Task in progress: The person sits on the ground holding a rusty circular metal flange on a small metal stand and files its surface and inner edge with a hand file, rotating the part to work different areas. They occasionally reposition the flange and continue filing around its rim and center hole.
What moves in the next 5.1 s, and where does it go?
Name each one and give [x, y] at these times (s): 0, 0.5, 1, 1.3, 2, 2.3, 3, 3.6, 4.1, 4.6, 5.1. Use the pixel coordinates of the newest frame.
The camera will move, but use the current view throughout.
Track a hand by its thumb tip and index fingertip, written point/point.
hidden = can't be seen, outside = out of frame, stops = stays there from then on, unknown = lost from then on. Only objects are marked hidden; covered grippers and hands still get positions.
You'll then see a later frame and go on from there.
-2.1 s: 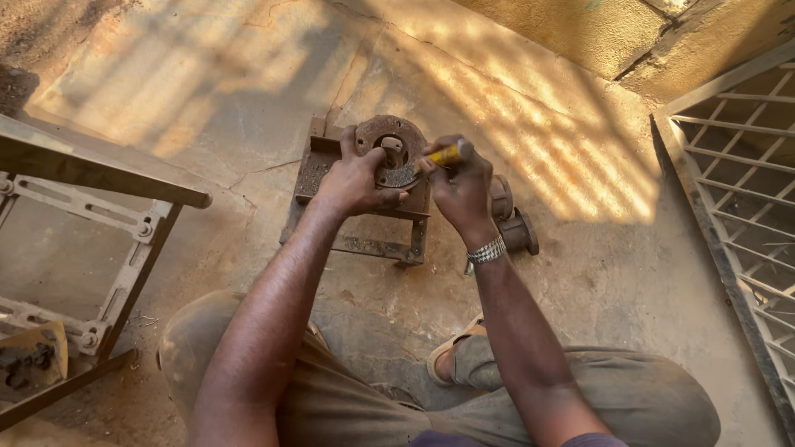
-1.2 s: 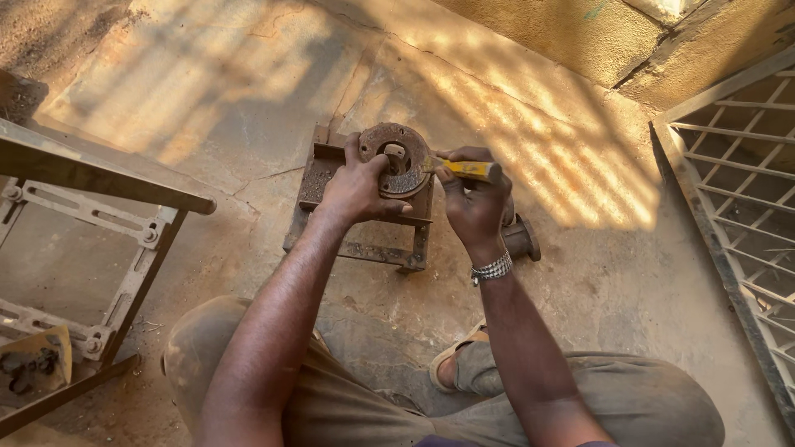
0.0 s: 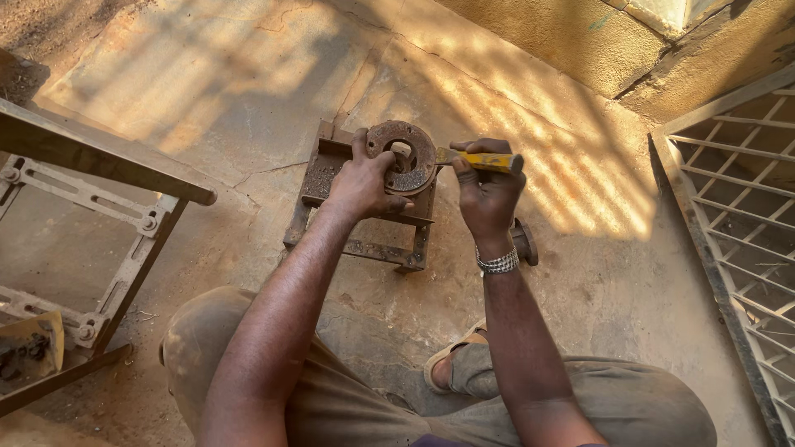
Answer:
yellow-handled flat metal tool: [478, 160] [470, 164] [462, 157] [455, 152] [449, 146] [459, 143] [453, 147] [461, 153] [452, 159] [446, 156] [443, 156]
right hand: [446, 153]/[452, 148] [440, 160]/[447, 151] [444, 155]/[453, 144] [441, 154]/[449, 145] [434, 146]/[441, 138] [440, 148]/[447, 139] [436, 150]/[444, 142] [435, 147]/[442, 140] [428, 156]/[436, 150] stops

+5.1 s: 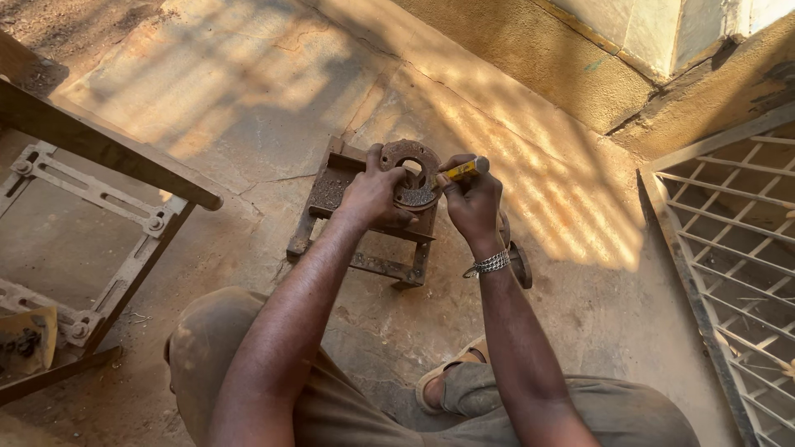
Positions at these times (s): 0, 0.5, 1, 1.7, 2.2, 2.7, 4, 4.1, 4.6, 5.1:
yellow-handled flat metal tool: [456, 174] [459, 175] [457, 180] [449, 183] [453, 187] [463, 191] [481, 197] [460, 190] stops
left hand: [410, 227]/[406, 180] [410, 227]/[406, 179] [408, 219]/[403, 178] [396, 225]/[405, 184] [393, 222]/[406, 182] [391, 223]/[405, 184] [388, 224]/[403, 179] [391, 228]/[403, 184] stops
right hand: [446, 172]/[454, 166] [445, 176]/[455, 168] [445, 178]/[453, 171] [435, 184]/[442, 177] [435, 192]/[445, 182] [441, 193]/[450, 186] stops

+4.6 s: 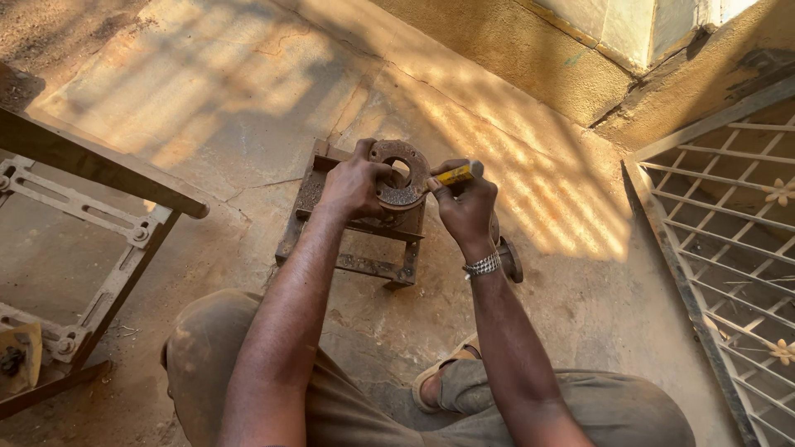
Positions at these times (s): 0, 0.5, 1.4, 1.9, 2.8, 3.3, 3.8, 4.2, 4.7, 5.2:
yellow-handled flat metal tool: [451, 178] [450, 176] [442, 177] [443, 174] [474, 195] [470, 196] [467, 206] [453, 207] [448, 197] [413, 174]
left hand: [383, 220]/[394, 181] [386, 219]/[397, 183] [382, 220]/[393, 182] [385, 223]/[397, 186] [378, 216]/[395, 176] [377, 215]/[393, 176] [377, 214]/[394, 176] [378, 215]/[391, 176] [431, 217]/[439, 180] [419, 188]/[412, 162]
right hand: [431, 177]/[436, 171] [432, 179]/[437, 171] [429, 176]/[434, 168] [429, 173]/[436, 166] [441, 186]/[449, 180] [439, 189]/[444, 182] [435, 197]/[440, 188] [434, 201]/[438, 191] [432, 198]/[444, 184] [411, 212]/[428, 174]

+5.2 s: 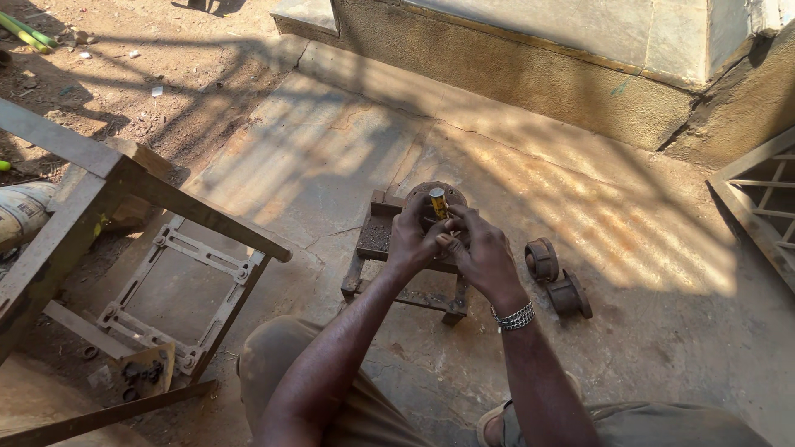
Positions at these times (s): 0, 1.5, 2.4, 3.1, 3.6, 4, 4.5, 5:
yellow-handled flat metal tool: [440, 207] [511, 207] [492, 225] [478, 217] [481, 213] [495, 213] stops
left hand: [449, 220]/[441, 198] [443, 236]/[427, 189] [447, 250]/[435, 218] stops
right hand: [436, 239]/[452, 206] [500, 201]/[499, 199] [478, 215]/[479, 219] [469, 208]/[473, 215] [470, 203]/[473, 212] [473, 198]/[474, 208] [477, 196]/[478, 207] [479, 195]/[479, 206]

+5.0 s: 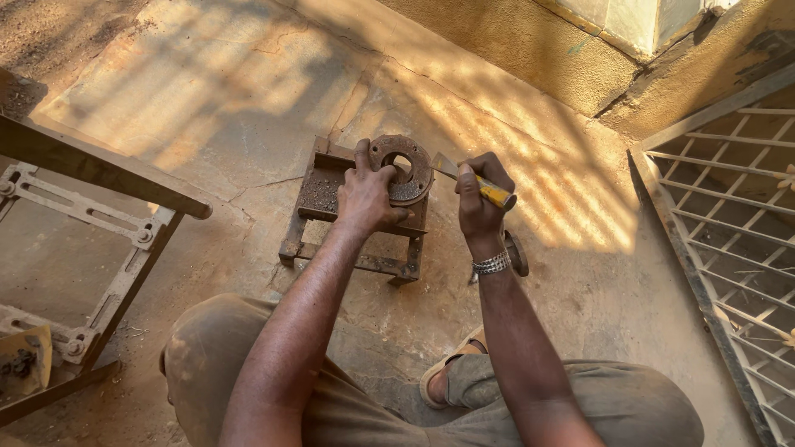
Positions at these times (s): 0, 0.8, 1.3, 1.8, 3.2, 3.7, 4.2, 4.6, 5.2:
yellow-handled flat metal tool: [476, 183] [448, 174] [444, 173] [439, 168] [441, 163] [442, 163] [443, 167] [463, 167] [455, 162]
left hand: [405, 220]/[393, 178] [407, 218]/[396, 179] [405, 219]/[393, 178] [401, 219]/[389, 182] [391, 213]/[391, 183] [389, 205]/[397, 180] stops
right hand: [457, 162]/[454, 174] [435, 160]/[439, 170] [431, 160]/[435, 169] [421, 173]/[432, 169] [428, 164]/[436, 160] [427, 166]/[436, 158] [429, 167]/[437, 163] stops

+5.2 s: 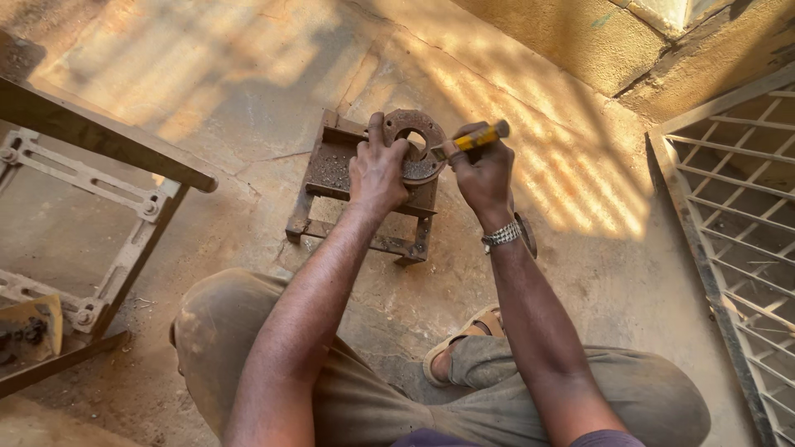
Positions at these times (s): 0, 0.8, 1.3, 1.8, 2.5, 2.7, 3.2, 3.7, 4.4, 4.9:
yellow-handled flat metal tool: [470, 142] [487, 151] [484, 155] [492, 147] [487, 144] [482, 140] [490, 143] [477, 135] [458, 120] [470, 124]
left hand: [393, 184]/[402, 158] [390, 185]/[400, 158] [390, 190]/[401, 161] [389, 190]/[400, 160] [387, 184]/[402, 155] [392, 188]/[399, 159] [393, 187]/[401, 158] [394, 189]/[399, 150] [391, 184]/[400, 138] [385, 183]/[400, 141]
right hand: [447, 144]/[454, 139] [457, 147]/[463, 142] [454, 150]/[460, 146] [458, 139]/[466, 139] [458, 138]/[464, 135] [455, 142]/[463, 139] [459, 138]/[468, 136] [445, 134]/[450, 133] [434, 131]/[444, 127] [439, 130]/[447, 130]

